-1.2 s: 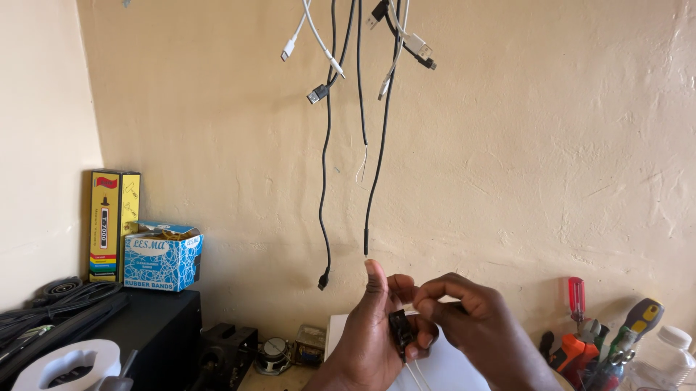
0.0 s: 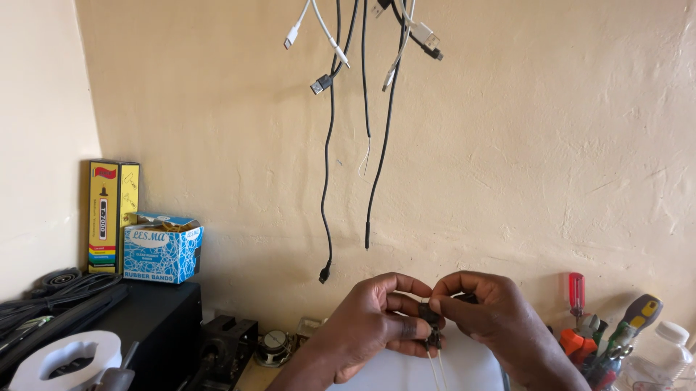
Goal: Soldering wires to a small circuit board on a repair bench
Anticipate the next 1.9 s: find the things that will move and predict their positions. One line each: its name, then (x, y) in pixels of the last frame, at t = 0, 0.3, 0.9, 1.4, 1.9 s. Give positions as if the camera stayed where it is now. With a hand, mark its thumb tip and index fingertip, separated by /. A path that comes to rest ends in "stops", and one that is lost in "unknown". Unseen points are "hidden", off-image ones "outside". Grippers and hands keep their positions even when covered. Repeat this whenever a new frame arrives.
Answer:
right hand: (433, 301)/(432, 308) (441, 299)/(443, 309) (441, 311)/(443, 319) (437, 309)/(440, 317) (431, 304)/(432, 313)

